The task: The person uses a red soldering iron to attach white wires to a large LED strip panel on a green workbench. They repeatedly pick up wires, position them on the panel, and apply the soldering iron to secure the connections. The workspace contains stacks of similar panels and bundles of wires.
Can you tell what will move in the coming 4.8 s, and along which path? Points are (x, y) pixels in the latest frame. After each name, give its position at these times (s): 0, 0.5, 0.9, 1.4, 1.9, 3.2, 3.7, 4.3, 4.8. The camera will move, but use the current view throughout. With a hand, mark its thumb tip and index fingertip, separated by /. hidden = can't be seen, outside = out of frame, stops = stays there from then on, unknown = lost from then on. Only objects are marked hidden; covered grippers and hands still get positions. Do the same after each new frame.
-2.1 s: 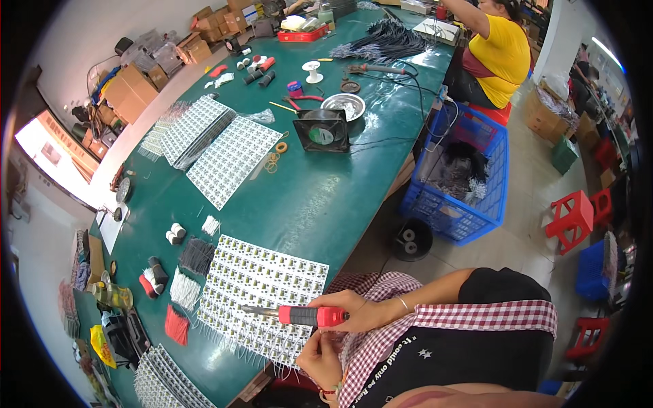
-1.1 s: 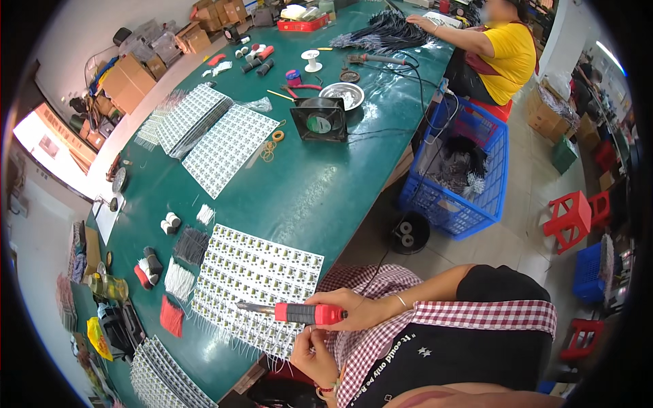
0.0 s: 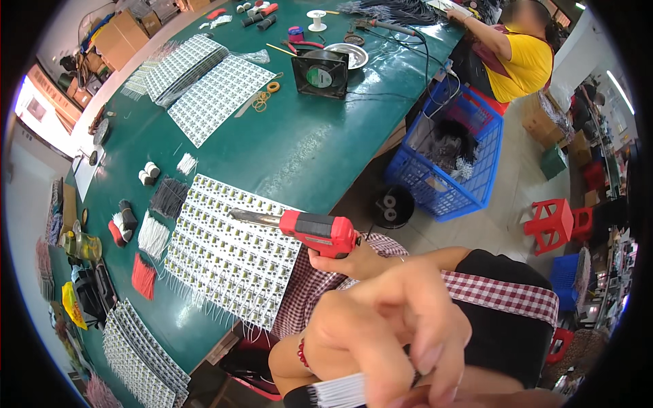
red soldering iron: (309, 228) (307, 230) (305, 230) (309, 227) (308, 230) (306, 232) (307, 231) (310, 227) (297, 241)
small bunch of white wires: (347, 391) (344, 385) (346, 385) (349, 385) (359, 383) (385, 375) (362, 379) (254, 339) (264, 330)
left hand: outside/(374, 407) outside outside outside outside/(349, 404) outside outside (260, 343)/(268, 349) (271, 323)/(275, 323)
right hand: (313, 264)/(310, 245) (312, 266)/(309, 243) (311, 267)/(307, 245) (312, 265)/(310, 247) (313, 266)/(310, 247) (311, 269)/(306, 245) (308, 270)/(306, 253) (312, 266)/(310, 254) (307, 276)/(302, 262)

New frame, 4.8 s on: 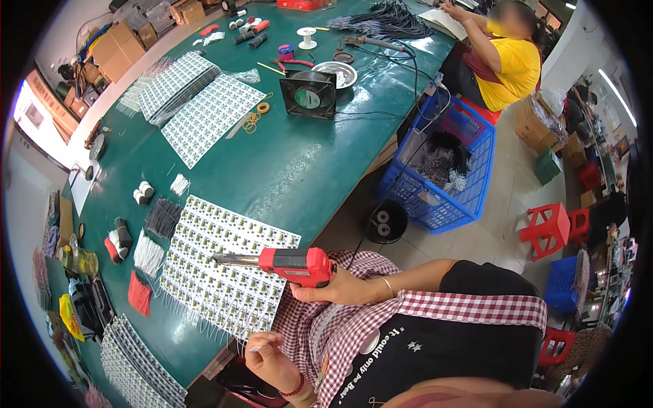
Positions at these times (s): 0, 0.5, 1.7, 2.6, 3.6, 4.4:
red soldering iron: (286, 263) (290, 265) (354, 261) (373, 256) (378, 250) (375, 258)
small bunch of white wires: (256, 349) (276, 340) (285, 320) (281, 306) (280, 305) (271, 303)
left hand: (263, 342)/(267, 342) (278, 337)/(276, 333) (286, 333)/(277, 321) (286, 319)/(277, 304) (285, 319)/(277, 306) (274, 319)/(271, 304)
right hand: (296, 297)/(291, 284) (301, 299)/(294, 285) (370, 284)/(361, 278) (387, 282)/(385, 276) (390, 278)/(388, 275) (389, 285)/(385, 279)

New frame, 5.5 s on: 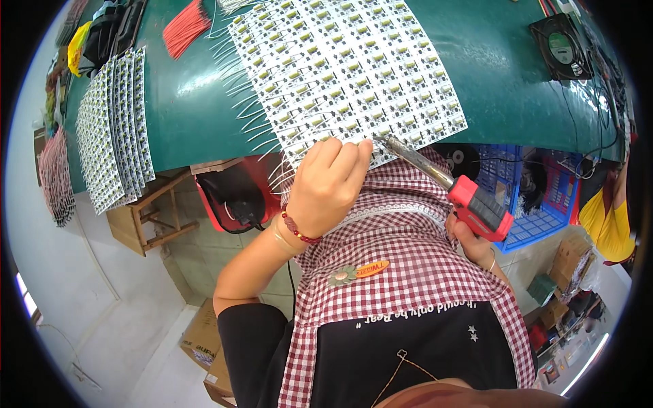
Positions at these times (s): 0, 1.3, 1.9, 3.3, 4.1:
left hand: (353, 162)/(368, 142) (355, 160)/(366, 140) (355, 167)/(363, 147) (335, 157)/(359, 142) (345, 159)/(367, 141)
right hand: (448, 227)/(447, 216) (441, 229)/(445, 218) (446, 235)/(444, 211) (452, 224)/(449, 226) (445, 239)/(445, 230)

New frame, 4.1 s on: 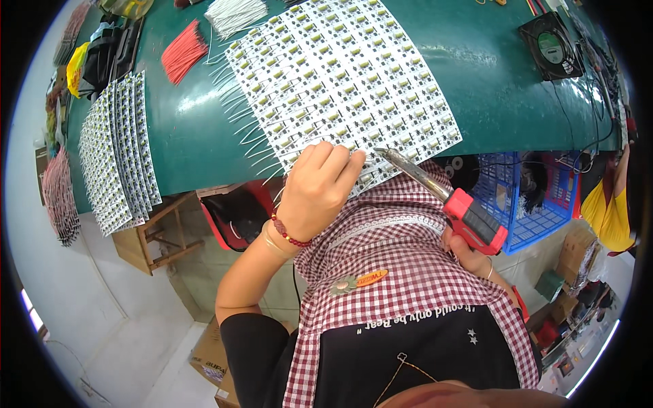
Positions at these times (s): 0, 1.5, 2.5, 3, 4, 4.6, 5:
red soldering iron: (460, 207) (455, 200) (459, 197) (457, 199) (456, 199) (437, 173) (391, 155)
small bunch of white wires: (362, 154) (361, 149) (359, 148) (357, 142) (355, 144) (348, 180) (343, 204)
left hand: (342, 172)/(360, 154) (351, 168)/(360, 148) (338, 160)/(353, 142) (340, 159)/(355, 141) (339, 161)/(351, 142) (312, 153)/(320, 146) (358, 188)/(363, 184)
right hand: (443, 243)/(443, 234) (442, 235)/(443, 226) (443, 232)/(440, 226) (441, 237)/(441, 227) (436, 239)/(435, 228) (429, 216)/(427, 196) (388, 208)/(402, 159)

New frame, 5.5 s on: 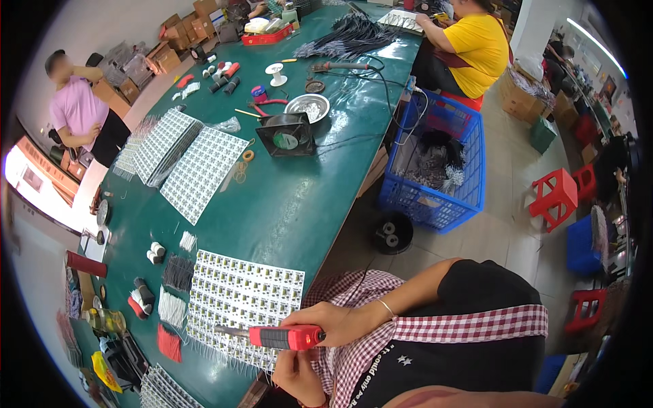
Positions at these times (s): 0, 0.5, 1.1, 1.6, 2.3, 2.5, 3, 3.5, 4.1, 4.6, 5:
red soldering iron: (276, 337) (270, 340) (267, 334) (265, 321) (266, 331) (262, 324) (261, 327) (266, 332) (280, 306) (316, 277) (342, 286)
small bunch of white wires: hidden hidden hidden hidden hidden hidden hidden hidden (279, 361) (265, 339) (270, 335)
left hand: (301, 347)/(298, 344) (298, 348)/(292, 345) (292, 344)/(287, 339) (292, 332)/(287, 325) (292, 338)/(285, 331) (286, 337)/(281, 334) (288, 339)/(285, 335) (290, 343)/(284, 339) (280, 345)/(279, 346) (268, 350)/(260, 339) (276, 349)/(268, 336)
right hand: (305, 347)/(279, 330) (300, 350)/(275, 331) (297, 347)/(271, 325) (295, 335)/(269, 311) (299, 335)/(271, 315) (287, 339)/(268, 314) (288, 342)/(268, 318) (291, 345)/(273, 325) (296, 331)/(291, 317) (332, 299)/(324, 287) (357, 310)/(361, 304)

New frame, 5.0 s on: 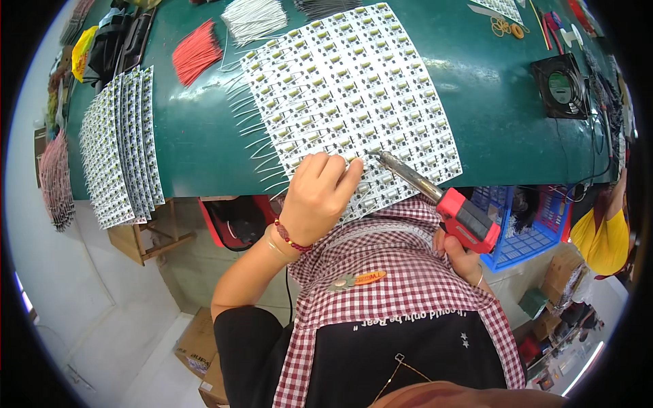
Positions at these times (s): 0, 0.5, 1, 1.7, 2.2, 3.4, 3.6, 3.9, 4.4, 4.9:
red soldering iron: (454, 206) (457, 211) (453, 210) (454, 190) (486, 175) (474, 180) (467, 188) (454, 198) (445, 204) (445, 208)
small bunch of white wires: (359, 161) (359, 161) (360, 160) (358, 162) (228, 137) (344, 153) (348, 157) (352, 154) stops
left hand: (342, 180)/(359, 162) (345, 177)/(359, 160) (347, 175)/(360, 160) (349, 176)/(359, 161) (220, 154)/(225, 143) (337, 152)/(338, 147) (336, 155)/(344, 149) (334, 160)/(352, 150) stops
right hand: (443, 241)/(438, 233) (440, 239)/(441, 240) (436, 241)/(437, 236) (442, 223)/(439, 224) (479, 204)/(469, 182) (472, 226)/(455, 186) (466, 230)/(450, 194) (452, 237)/(436, 230) (435, 239)/(429, 244) (426, 245)/(424, 240)

